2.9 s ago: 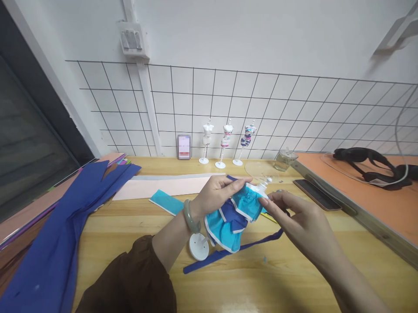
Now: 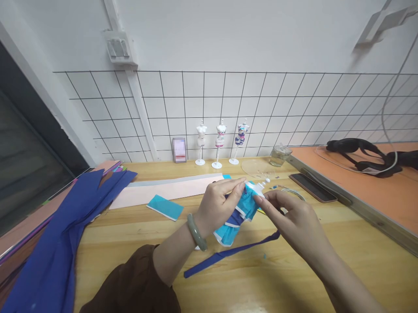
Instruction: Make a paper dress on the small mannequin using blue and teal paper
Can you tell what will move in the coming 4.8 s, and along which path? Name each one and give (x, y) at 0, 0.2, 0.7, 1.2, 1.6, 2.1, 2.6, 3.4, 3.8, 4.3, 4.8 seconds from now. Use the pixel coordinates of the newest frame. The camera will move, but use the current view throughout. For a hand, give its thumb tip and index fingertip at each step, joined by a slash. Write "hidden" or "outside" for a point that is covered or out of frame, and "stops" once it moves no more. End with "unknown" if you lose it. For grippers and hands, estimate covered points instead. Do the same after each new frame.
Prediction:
small mannequin in teal and blue paper dress: (236, 217) (236, 217) (235, 218) (235, 218) (235, 218) (236, 219) (234, 220) (227, 218) stops
long narrow blue paper strip: (245, 247) (245, 247) (244, 247) (244, 247) (244, 247) (245, 249) (246, 249) (261, 257) (266, 255) (268, 259) (267, 258)
left hand: (244, 187)/(252, 181) (246, 187)/(253, 182) (250, 190)/(249, 181) (250, 189)/(247, 183) (251, 189)/(248, 184) (254, 193)/(249, 185) (254, 196)/(253, 185) (248, 195)/(247, 188) (245, 195)/(244, 187) (241, 190)/(240, 184) (243, 191)/(241, 184)
right hand: (257, 198)/(262, 210) (257, 199)/(262, 211) (255, 199)/(260, 210) (254, 200)/(260, 211) (254, 200)/(261, 212) (256, 199)/(262, 212) (257, 200)/(261, 211) (267, 209)/(259, 201) (268, 210)/(264, 220) (267, 207)/(263, 218) (263, 206)/(264, 220)

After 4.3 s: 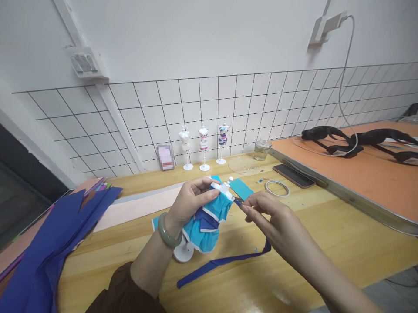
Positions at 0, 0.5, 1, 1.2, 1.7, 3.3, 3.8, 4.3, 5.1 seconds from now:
small mannequin in teal and blue paper dress: (208, 220) (208, 221) (211, 221) (215, 219) (219, 220) (225, 218) (225, 223) (226, 225) (220, 221)
long narrow blue paper strip: (251, 256) (248, 255) (248, 260) (252, 275) (253, 276) (248, 252) (272, 255) (277, 264) (224, 270)
left hand: (219, 192)/(220, 186) (222, 192)/(221, 185) (226, 194)/(223, 187) (229, 195)/(225, 187) (233, 198)/(230, 189) (243, 210)/(240, 193) (259, 228)/(261, 211) (260, 228)/(261, 216) (240, 207)/(235, 201)
right hand: (245, 205)/(245, 215) (240, 205)/(244, 218) (240, 209)/(243, 216) (241, 210)/(245, 218) (244, 210)/(245, 218) (249, 209)/(248, 209) (262, 214)/(262, 217) (266, 222)/(264, 222) (245, 219)/(240, 216)

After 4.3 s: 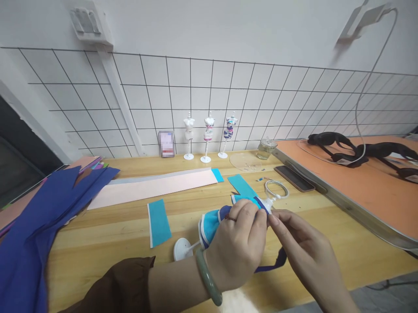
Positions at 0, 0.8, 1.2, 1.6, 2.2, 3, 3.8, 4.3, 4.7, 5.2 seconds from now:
small mannequin in teal and blue paper dress: (227, 219) (223, 214) (224, 216) (224, 217) (222, 218) (219, 217) (219, 210) (217, 209) stops
long narrow blue paper strip: (278, 263) (224, 265) (243, 265) (246, 253) (231, 263) (180, 230) (171, 234) (170, 235) (175, 241) (156, 242)
left hand: (265, 226)/(266, 215) (248, 203)/(242, 196) (251, 204)/(240, 195) (254, 207)/(239, 195) (240, 197)/(237, 193) (227, 179)/(220, 176) (225, 180)/(217, 175) (220, 180)/(215, 173) (224, 184)/(221, 183) (202, 168)/(203, 174)
right hand: (270, 221)/(266, 220) (254, 216)/(246, 212) (247, 226)/(249, 206) (239, 232)/(248, 200) (232, 228)/(245, 190) (242, 186)/(243, 172) (230, 183)/(230, 174) (227, 181)/(227, 174) stops

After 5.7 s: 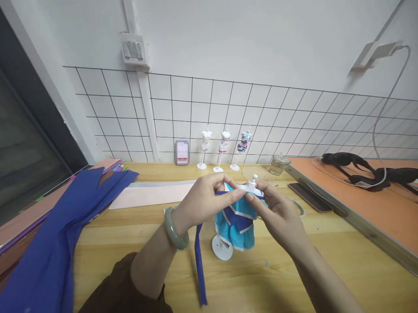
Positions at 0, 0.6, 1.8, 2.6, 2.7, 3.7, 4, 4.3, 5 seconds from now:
small mannequin in teal and blue paper dress: (238, 218) (238, 219) (239, 219) (239, 209) (240, 209) (242, 213) (239, 212) (235, 211) (239, 213)
long narrow blue paper strip: (197, 242) (197, 244) (198, 243) (205, 243) (206, 243) (207, 251) (206, 256) stops
black and yellow thread snips: (287, 221) (287, 221) (287, 221) (287, 221) (269, 215) (284, 223) (300, 231) (278, 215) hidden
left hand: (244, 192)/(236, 193) (241, 195)/(236, 200) (243, 194)/(238, 199) (236, 185)/(232, 189) (237, 186)/(233, 191) (237, 187)/(235, 192) (235, 186)/(233, 191) stops
right hand: (247, 195)/(245, 188) (247, 196)/(244, 190) (249, 195)/(244, 185) (272, 207)/(269, 201) (271, 216)/(267, 211) unknown

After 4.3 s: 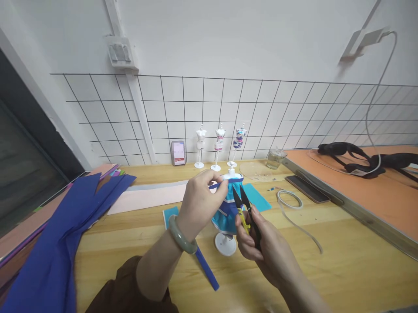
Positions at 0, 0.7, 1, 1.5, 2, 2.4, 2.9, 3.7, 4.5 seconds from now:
black and yellow thread snips: (246, 211) (253, 177) (252, 177) (276, 184) (246, 213) (244, 211) (242, 212) (240, 210) (238, 206)
left hand: (225, 182)/(223, 186) (226, 183)/(226, 187) (228, 185)/(227, 186) (226, 185)/(231, 188) stops
right hand: (249, 204)/(235, 223) (237, 182)/(236, 180) (236, 184)/(237, 185) (265, 188)/(252, 188) (251, 205)/(238, 228) (248, 202)/(235, 224) (246, 204)/(234, 226) (246, 204)/(230, 220) (242, 200)/(232, 220)

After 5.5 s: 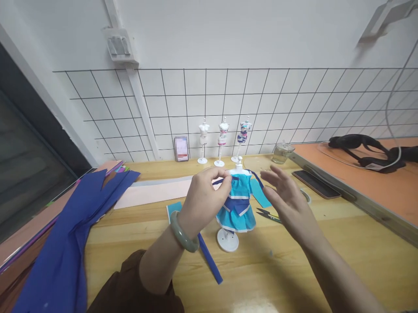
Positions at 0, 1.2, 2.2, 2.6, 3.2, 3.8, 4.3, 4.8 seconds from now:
small mannequin in teal and blue paper dress: (236, 205) (233, 210) (237, 211) stops
long narrow blue paper strip: (204, 248) (171, 239) stops
left hand: (230, 178)/(235, 181) (241, 184)/(243, 169) (239, 183)/(241, 176) (240, 183)/(242, 176) (240, 182)/(244, 175) stops
right hand: (263, 190)/(268, 169) (243, 185)/(249, 164) (261, 184)/(256, 181) (263, 188)/(259, 183) (260, 191)/(258, 185) (260, 192)/(261, 194) (253, 194)/(252, 188) (254, 192)/(245, 180)

